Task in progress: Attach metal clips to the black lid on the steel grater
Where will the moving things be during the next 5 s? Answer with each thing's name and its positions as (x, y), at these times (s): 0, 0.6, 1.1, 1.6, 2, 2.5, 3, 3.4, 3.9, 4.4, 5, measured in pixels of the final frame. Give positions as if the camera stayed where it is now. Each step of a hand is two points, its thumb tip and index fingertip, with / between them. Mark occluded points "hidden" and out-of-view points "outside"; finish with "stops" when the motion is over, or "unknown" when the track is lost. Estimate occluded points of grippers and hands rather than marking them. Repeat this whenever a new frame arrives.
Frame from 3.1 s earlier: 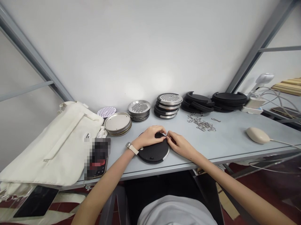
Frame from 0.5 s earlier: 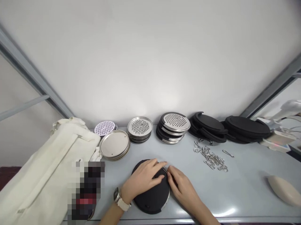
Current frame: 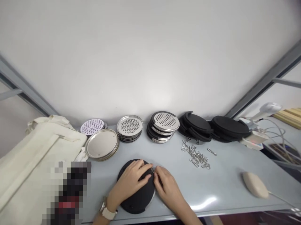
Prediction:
small metal clip: (153, 171) (152, 173) (151, 174) (151, 174) (150, 175) (151, 177) stops
left hand: (149, 175)/(155, 166) (148, 178)/(153, 170) (147, 181)/(150, 171) (147, 185)/(154, 175) (146, 186)/(152, 175) (146, 188)/(152, 177) stops
right hand: (157, 175)/(155, 179) (155, 177)/(154, 180) (155, 177)/(154, 181) (155, 178)/(152, 180) (154, 179)/(153, 182) (154, 181)/(152, 184) (154, 181)/(153, 184) stops

